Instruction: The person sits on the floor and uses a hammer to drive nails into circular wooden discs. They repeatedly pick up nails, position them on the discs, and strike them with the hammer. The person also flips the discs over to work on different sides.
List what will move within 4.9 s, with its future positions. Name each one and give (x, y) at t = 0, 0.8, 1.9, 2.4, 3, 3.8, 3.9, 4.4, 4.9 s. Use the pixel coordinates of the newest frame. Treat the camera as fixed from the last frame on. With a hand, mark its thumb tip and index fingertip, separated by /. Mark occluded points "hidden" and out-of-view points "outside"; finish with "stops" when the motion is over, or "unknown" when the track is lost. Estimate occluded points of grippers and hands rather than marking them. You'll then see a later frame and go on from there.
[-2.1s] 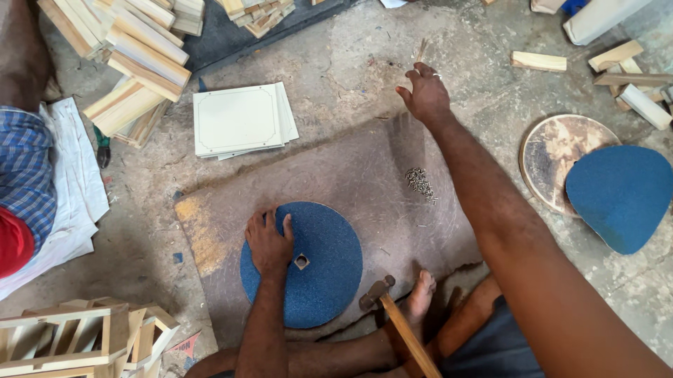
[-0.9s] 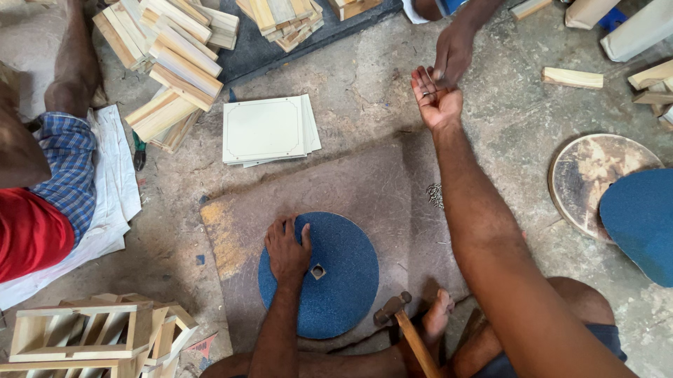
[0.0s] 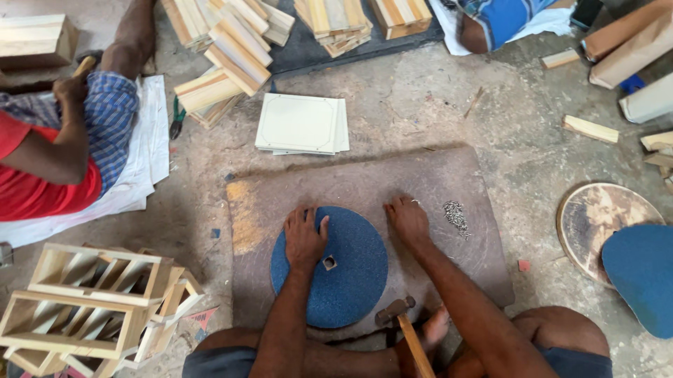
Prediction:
wooden-handled hammer: (413, 342) (413, 342) (413, 342) (413, 342) (410, 298) (372, 237) (371, 234) (419, 348) outside
small bunch of dark nails: (411, 202) (403, 217) stops
left hand: (327, 218)/(313, 206) (328, 223)/(314, 212) (331, 233)/(330, 229) (342, 219)/(341, 217) (344, 217)/(343, 215) (342, 218)/(339, 213) (340, 218)/(336, 212) (345, 223)/(340, 220) (342, 223)/(332, 212)
right hand: (387, 206)/(395, 206) (338, 263)/(341, 241) (341, 262)/(345, 241) (341, 261)/(344, 239) (426, 336)/(432, 319) (391, 261)/(396, 249) (391, 261)/(397, 252) (432, 374)/(438, 366) (358, 312)/(360, 277)

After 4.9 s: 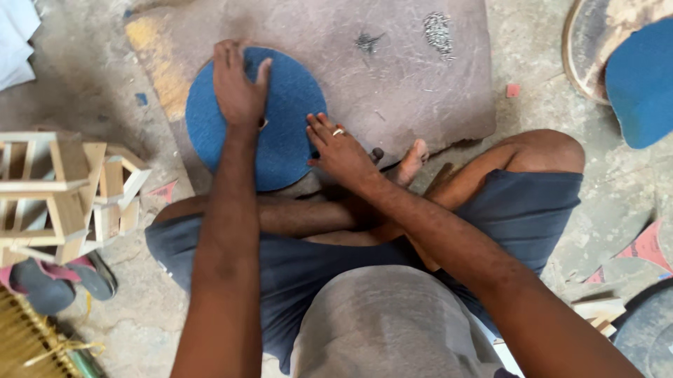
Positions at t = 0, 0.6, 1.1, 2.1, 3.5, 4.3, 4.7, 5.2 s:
blue sanding disc with center hole: (258, 119) (232, 118) stops
wooden-handled hammer: (412, 233) (412, 233) (412, 233) (312, 121) (371, 196) (375, 189) (363, 192) (330, 139)
left hand: (270, 62)/(252, 47) (351, 78)/(348, 75) (280, 89)/(279, 84) (287, 92)/(285, 88) (364, 73)/(357, 73) (349, 73)/(351, 57) (260, 97)/(262, 95) (280, 86)/(279, 82)
right hand: (310, 166)/(308, 128) (311, 159)/(299, 130) (300, 165)/(296, 126) (344, 136)/(348, 114) (365, 207)/(367, 199) (368, 201)/(373, 194) (366, 195)/(371, 195) (357, 157)/(361, 141)

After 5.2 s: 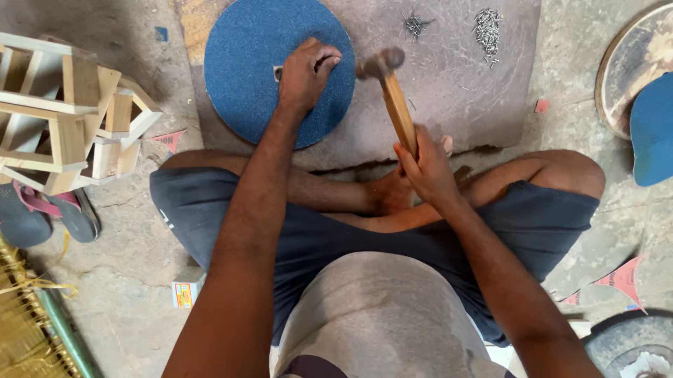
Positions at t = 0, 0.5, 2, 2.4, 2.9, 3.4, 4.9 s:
wooden-handled hammer: (401, 118) (387, 93) (384, 169) (392, 174) (396, 171) (399, 126) (394, 181)
left hand: (335, 58)/(334, 53) (336, 61)/(335, 56) (380, 57)/(387, 48) (325, 80)/(323, 76) (329, 73)/(331, 65) (346, 87)/(343, 82) (377, 60)/(374, 49)
right hand: (398, 146)/(404, 132) (385, 117)/(394, 100) (388, 186)/(385, 185) (389, 178)/(387, 182) (392, 175)/(392, 179) (395, 146)/(402, 133) (386, 189)/(389, 193)

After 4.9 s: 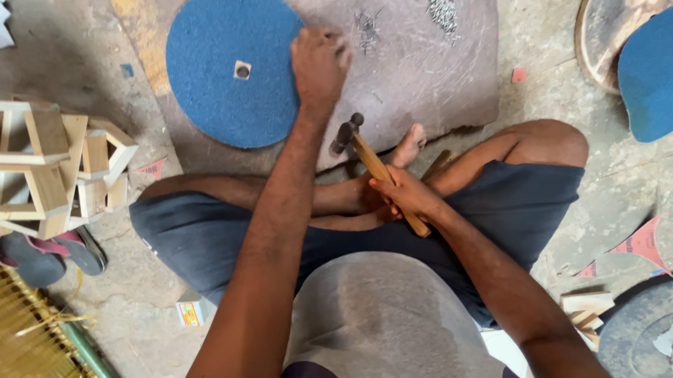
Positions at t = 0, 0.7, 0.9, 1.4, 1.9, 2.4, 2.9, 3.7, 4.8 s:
blue sanding disc with center hole: (242, 69) (242, 69) (242, 69) (242, 69) (242, 69) (242, 69) (242, 69) (242, 69) (213, 48)
wooden-handled hammer: (380, 173) (377, 172) (374, 170) (333, 141) (333, 139) (388, 183) (379, 177) (326, 137) (358, 173)
left hand: (345, 51)/(340, 40) (288, 94)/(287, 89) (296, 98)/(295, 93) (297, 98)/(293, 94) (287, 99)/(287, 90) (337, 58)/(329, 47) (316, 74)/(313, 57) (288, 91)/(286, 87) (288, 81)/(287, 80)
right hand: (372, 182)/(377, 186) (373, 174)/(379, 178) (374, 168)/(382, 169) (348, 147)/(354, 132) (352, 143)/(358, 127) (386, 190)/(391, 192) (378, 181)/(381, 182) (343, 141)/(350, 125) (371, 154)/(374, 147)

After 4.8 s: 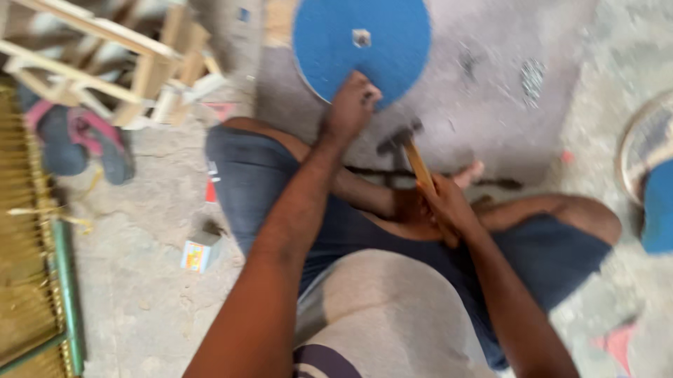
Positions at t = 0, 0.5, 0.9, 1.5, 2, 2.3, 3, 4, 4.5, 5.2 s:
blue sanding disc with center hole: (362, 39) (370, 120) (375, 132) (479, 153) (451, 130) (418, 74) (395, 58) (378, 93) (379, 99) (379, 99)
wooden-handled hammer: (424, 178) (432, 191) (439, 202) (450, 220) (450, 220) (450, 220) (450, 220) (402, 147) (426, 150) (422, 151)
rectangular wooden frame: (110, 21) (84, 62) (66, 90) (304, 52) (359, 134) stops
left hand: (375, 95)/(374, 94) (376, 179)/(375, 151) (75, 95)/(21, 111) (288, 99)/(264, 60) (346, 88)/(356, 87) (347, 92)/(343, 89) (341, 96)/(331, 88) (349, 118)/(345, 111) stops
right hand: (420, 177)/(421, 174) (420, 146)/(404, 144) (423, 157)/(416, 143) (510, 209)/(504, 193) (511, 153)/(500, 154) (483, 41)/(477, 44) (436, 89)/(432, 88) (409, 173)/(414, 155) (419, 167)/(427, 156) (425, 168)/(435, 159)

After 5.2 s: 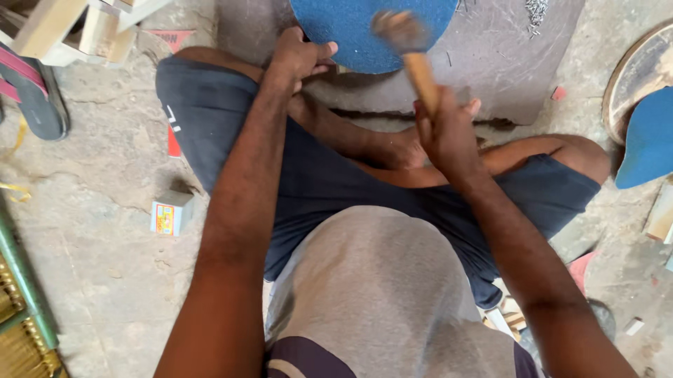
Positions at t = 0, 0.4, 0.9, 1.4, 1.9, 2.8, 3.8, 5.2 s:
blue sanding disc with center hole: (370, 15) (376, 4) outside outside outside outside outside outside
wooden-handled hammer: (423, 82) (448, 103) (433, 102) (401, 68) (400, 58) (448, 116) (433, 125) (389, 69)
left hand: (332, 46)/(323, 39) outside outside (318, 20)/(310, 15) (321, 20)/(312, 17) outside outside (327, 29)/(319, 25)
right hand: (420, 104)/(432, 93) (433, 133)/(436, 134) (419, 133)/(420, 128) (398, 94)/(408, 82) (403, 91)/(413, 76) (428, 134)/(430, 143) (415, 132)/(416, 138) (394, 95)/(404, 86)

